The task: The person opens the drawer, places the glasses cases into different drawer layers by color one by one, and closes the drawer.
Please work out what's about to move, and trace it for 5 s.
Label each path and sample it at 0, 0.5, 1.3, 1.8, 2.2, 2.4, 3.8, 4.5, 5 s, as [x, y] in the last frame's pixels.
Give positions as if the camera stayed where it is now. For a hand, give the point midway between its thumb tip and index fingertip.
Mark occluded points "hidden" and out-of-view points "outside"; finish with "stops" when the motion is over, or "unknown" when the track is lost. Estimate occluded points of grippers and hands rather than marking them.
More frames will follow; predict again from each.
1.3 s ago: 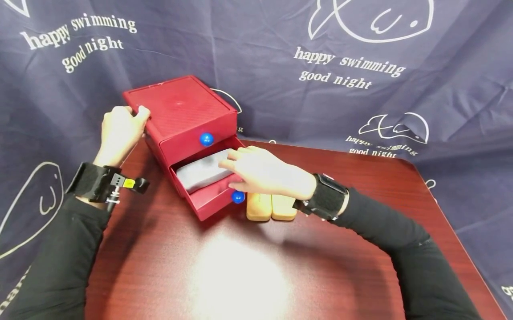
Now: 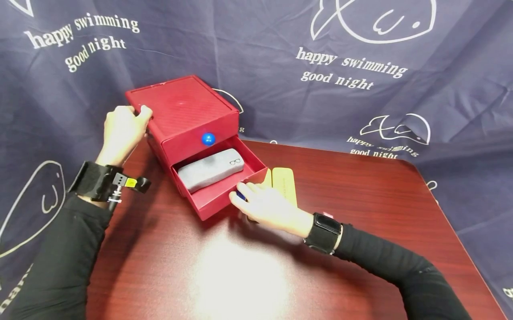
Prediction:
gray glasses case: [211, 169] [211, 169] [210, 167] [207, 164] [206, 162] [205, 162] [199, 154] hidden hidden
red drawer with blue knob: [219, 187] [219, 187] [217, 185] [214, 181] [213, 178] [212, 177] [205, 170] [204, 168] [203, 165]
right hand: [237, 207] [235, 207] [225, 201] [221, 196] [219, 191] [220, 188] [203, 171] [203, 167] [203, 167]

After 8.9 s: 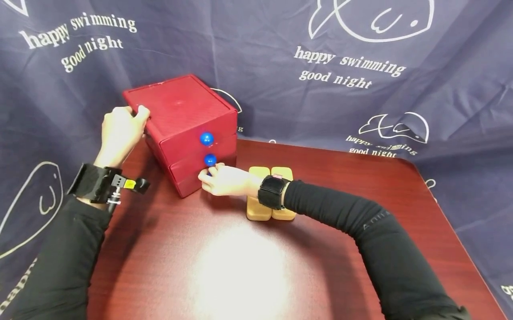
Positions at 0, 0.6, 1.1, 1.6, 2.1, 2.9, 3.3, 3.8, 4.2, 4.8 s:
red drawer with blue knob: [200, 182] [203, 180] [203, 179] [204, 179] [205, 179] [208, 182] [210, 184] [211, 184] [213, 186] [215, 187]
right hand: [204, 178] [201, 182] [198, 185] [193, 188] [196, 195] [203, 203] [208, 205] [212, 208] [214, 210] [216, 215]

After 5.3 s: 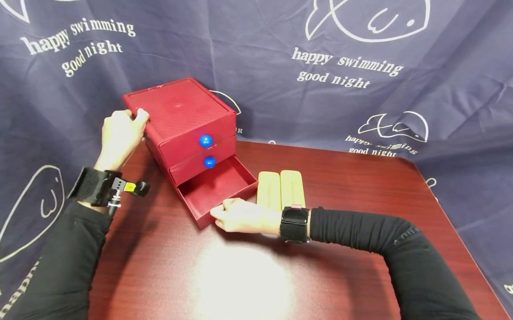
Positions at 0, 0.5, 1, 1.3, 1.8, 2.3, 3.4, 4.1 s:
yellow glasses case: [293, 196] [293, 196] [293, 196] [293, 196] [293, 196] [293, 197] [302, 203] [310, 207]
right hand: [219, 216] [220, 215] [228, 221] [244, 215] [279, 201] [288, 188] [304, 202] [311, 209]

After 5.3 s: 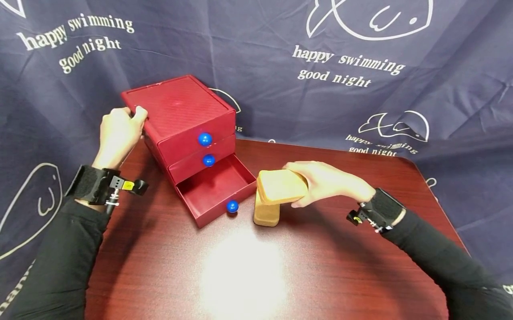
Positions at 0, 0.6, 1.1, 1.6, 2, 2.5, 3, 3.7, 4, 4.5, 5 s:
yellow glasses case: [293, 184] [252, 173] [241, 172] [235, 173] [228, 177] [221, 179] [214, 183] [210, 183] [210, 181] stops
right hand: [287, 193] [255, 180] [242, 177] [236, 180] [229, 183] [221, 183] [214, 184] [210, 183] [210, 183] [210, 179] [216, 174]

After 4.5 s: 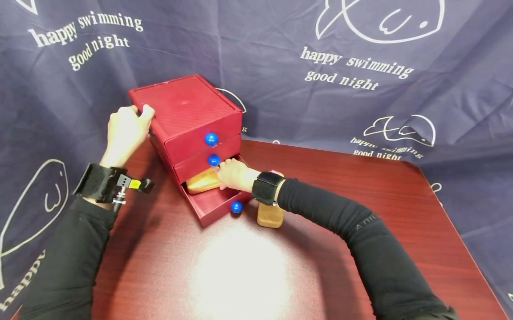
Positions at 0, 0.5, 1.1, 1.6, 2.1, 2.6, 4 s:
right hand: [214, 178] [220, 174] [220, 177] [224, 176] [239, 178] [263, 177] [276, 196]

